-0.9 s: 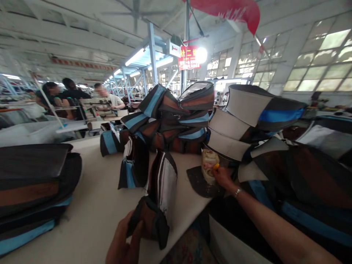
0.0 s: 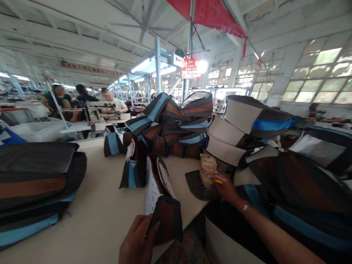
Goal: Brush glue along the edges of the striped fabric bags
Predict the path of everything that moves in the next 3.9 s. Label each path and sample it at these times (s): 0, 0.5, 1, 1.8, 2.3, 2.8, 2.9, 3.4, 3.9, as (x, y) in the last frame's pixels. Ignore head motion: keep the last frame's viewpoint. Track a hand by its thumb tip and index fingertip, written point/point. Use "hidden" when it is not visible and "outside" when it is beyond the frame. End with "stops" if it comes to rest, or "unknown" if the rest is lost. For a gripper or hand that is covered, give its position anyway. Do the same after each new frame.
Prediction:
yellow-handled glue brush: (216, 180) (221, 176) (232, 168) (199, 191) (200, 198) (223, 187) (213, 192) (196, 191) (210, 180)
striped bag with floral panel: (162, 199) (166, 199) (169, 201) (169, 203) (170, 205) (169, 207) (170, 207) (169, 207) (166, 212)
left hand: (158, 223)/(160, 218) (163, 220)/(162, 208) (175, 210)/(176, 200) (179, 216)/(180, 204) (179, 217)/(180, 205) (179, 223)/(183, 209) (182, 221)/(185, 209) (185, 219)/(188, 208) (166, 233)/(172, 220)
right hand: (213, 181)/(210, 181) (215, 176)/(216, 178) (222, 168)/(220, 172) (197, 192)/(195, 193) (198, 198)/(195, 199) (212, 190)/(210, 193) (204, 195)/(204, 199) (191, 196)/(192, 199) (201, 180)/(198, 181)

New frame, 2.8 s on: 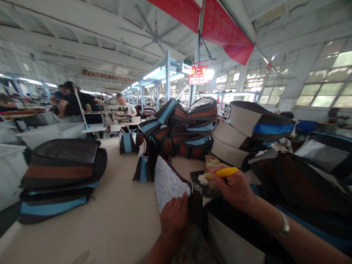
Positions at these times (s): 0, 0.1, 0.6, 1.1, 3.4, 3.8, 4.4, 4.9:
yellow-handled glue brush: (219, 175) (211, 177) (198, 177) (208, 168) (186, 248) (220, 251) (241, 233) (194, 198)
striped bag with floral panel: (176, 192) (176, 192) (176, 192) (174, 195) hidden (143, 209) (141, 211) (143, 224)
left hand: (184, 204)/(187, 195) (186, 204)/(189, 194) (189, 203)/(192, 195) (173, 210)/(178, 202) unknown
right hand: (210, 176)/(209, 179) (204, 179)/(204, 182) (194, 180)/(194, 184) (201, 167)/(199, 169) (182, 259)/(183, 253) (211, 250)/(209, 243) (231, 233)/(226, 223) (188, 195)/(186, 204)

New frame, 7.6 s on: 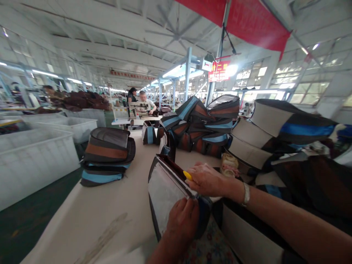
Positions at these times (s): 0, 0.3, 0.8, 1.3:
yellow-handled glue brush: (189, 177) (225, 156) (212, 188) (212, 168)
striped bag with floral panel: (176, 198) (180, 199) (174, 198) (185, 201)
left hand: (194, 206)/(197, 203) (174, 209)/(180, 205) (166, 239)/(156, 218) (176, 193)/(173, 184)
right hand: (188, 180)/(192, 182) (218, 154)/(218, 160) (211, 182)/(210, 184) (213, 160)/(212, 168)

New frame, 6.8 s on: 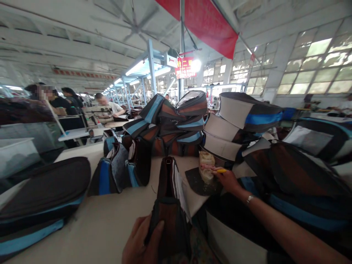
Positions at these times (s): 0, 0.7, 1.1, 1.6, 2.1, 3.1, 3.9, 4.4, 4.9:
yellow-handled glue brush: (218, 171) (217, 182) (229, 189) (228, 197) (228, 200) (252, 184) (219, 219) (168, 241) (151, 261)
striped bag with dark brown panel: (169, 209) (186, 209) (186, 210) (187, 213) (184, 210) (178, 213) (157, 221) outside outside
left hand: (162, 222)/(161, 214) (188, 209)/(187, 198) (187, 211)/(186, 200) (188, 211)/(189, 202) (196, 221)/(199, 207) (158, 224)/(162, 215) (145, 229)/(147, 219) (143, 244)/(150, 236) (134, 247)/(142, 239)
right hand: (212, 172)/(213, 173) (207, 184)/(204, 184) (219, 193)/(214, 194) (218, 202)/(214, 203) (223, 198)/(225, 204) (240, 183)/(237, 189) (211, 217)/(213, 234) (161, 246)/(148, 250) outside

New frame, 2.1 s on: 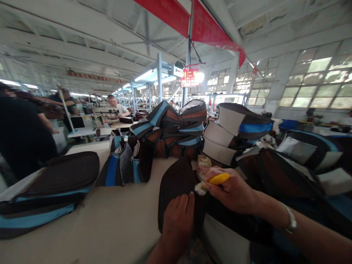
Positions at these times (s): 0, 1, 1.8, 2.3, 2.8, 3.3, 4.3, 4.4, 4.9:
yellow-handled glue brush: (212, 182) (229, 170) (204, 193) (169, 193) (158, 203) (218, 196) (170, 195) (168, 193) (176, 185)
striped bag with dark brown panel: (180, 195) (175, 198) (159, 201) (169, 232) (164, 234) (137, 227) stops
left hand: (189, 204)/(193, 195) (159, 204)/(162, 197) (149, 206)/(151, 199) (149, 208)/(154, 205) (144, 208)/(149, 207) (96, 199)/(97, 195) (155, 235)/(155, 220) (152, 237)/(153, 222) (147, 236)/(147, 223)
right hand: (209, 181)/(210, 185) (220, 169)/(219, 174) (198, 191)/(200, 203) (165, 196)/(158, 195) (157, 207)/(149, 206) (207, 194)/(204, 190) (167, 190)/(168, 197) (164, 188)/(166, 194) (169, 185)/(170, 193)

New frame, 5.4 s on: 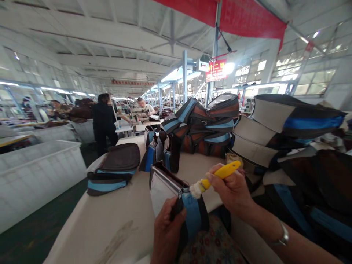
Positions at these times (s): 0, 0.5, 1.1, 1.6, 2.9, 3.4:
yellow-handled glue brush: (216, 177) (203, 169) (191, 178) (199, 191) (247, 166) (242, 166)
striped bag with dark brown panel: (178, 198) (177, 204) (177, 206) (176, 202) (195, 187) hidden
left hand: (185, 210)/(184, 200) (185, 215)/(187, 208) (184, 214)/(187, 212) (187, 214)/(191, 207) (181, 187)/(184, 185) unknown
right hand: (209, 174)/(209, 181) (195, 167)/(196, 173) (189, 176)/(191, 184) (193, 191)/(197, 196) (241, 164)/(243, 167) (235, 167)/(236, 168)

